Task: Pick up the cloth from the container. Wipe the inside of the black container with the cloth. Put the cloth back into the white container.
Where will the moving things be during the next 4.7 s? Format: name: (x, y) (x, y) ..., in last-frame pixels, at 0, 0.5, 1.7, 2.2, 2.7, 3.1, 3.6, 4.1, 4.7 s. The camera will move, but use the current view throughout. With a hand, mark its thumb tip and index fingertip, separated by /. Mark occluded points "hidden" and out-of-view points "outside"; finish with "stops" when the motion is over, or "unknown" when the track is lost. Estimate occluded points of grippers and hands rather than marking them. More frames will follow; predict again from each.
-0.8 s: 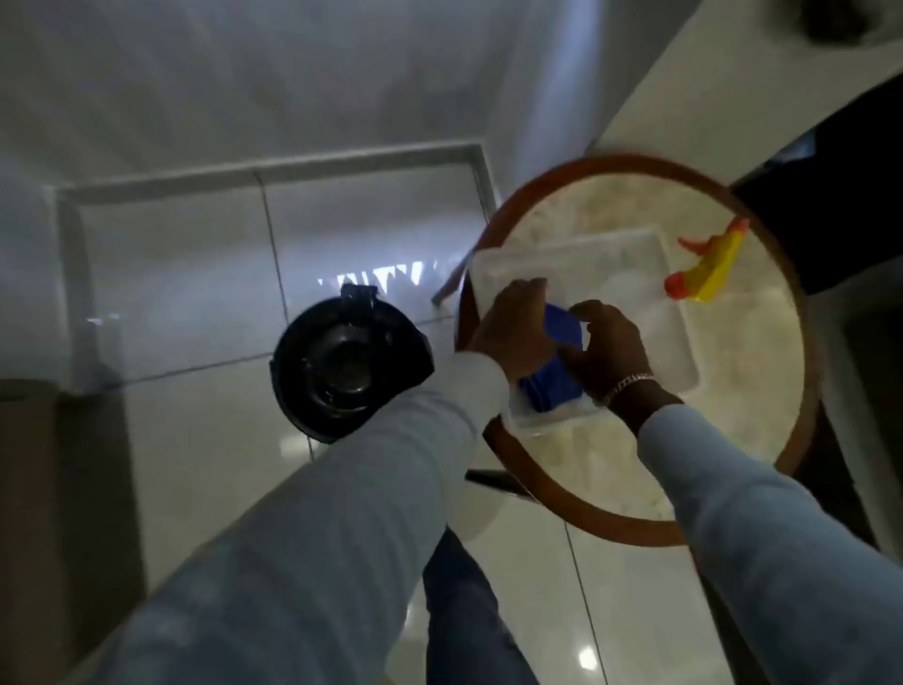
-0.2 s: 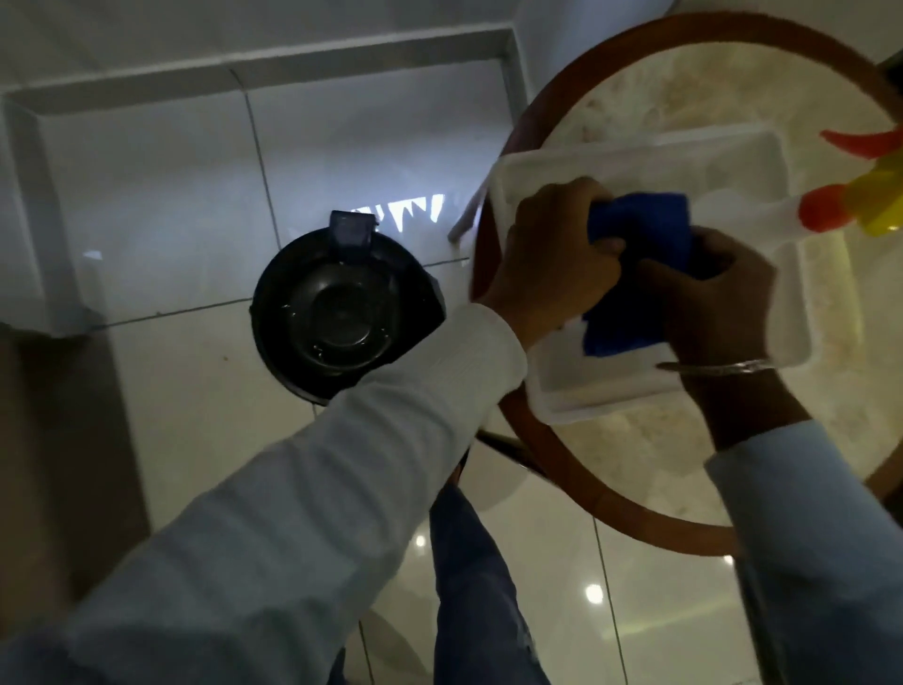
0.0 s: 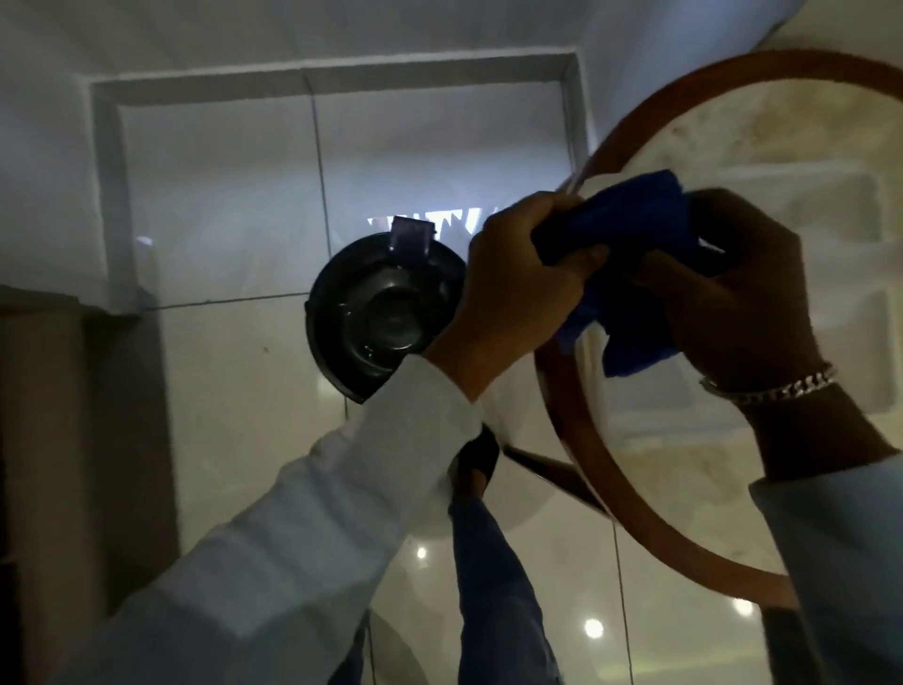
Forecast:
blue cloth: (625, 261) (389, 273) (414, 316) (431, 355) (348, 304) (375, 342) (389, 353) (396, 359) (458, 297)
left hand: (596, 241)/(586, 204) (360, 330)/(307, 258) (359, 379)/(327, 281) (358, 379)/(328, 283) (356, 379)/(336, 284) (355, 376)/(324, 284) (353, 383)/(325, 285) (355, 380)/(343, 283) (395, 332)/(360, 266)
right hand: (633, 248)/(642, 203) (406, 255)/(410, 255) (398, 334)/(410, 299) (422, 381)/(419, 345) (326, 311)/(335, 283) (357, 355)/(360, 323) (366, 381)/(365, 343) (378, 391)/(357, 362) (461, 321)/(458, 275)

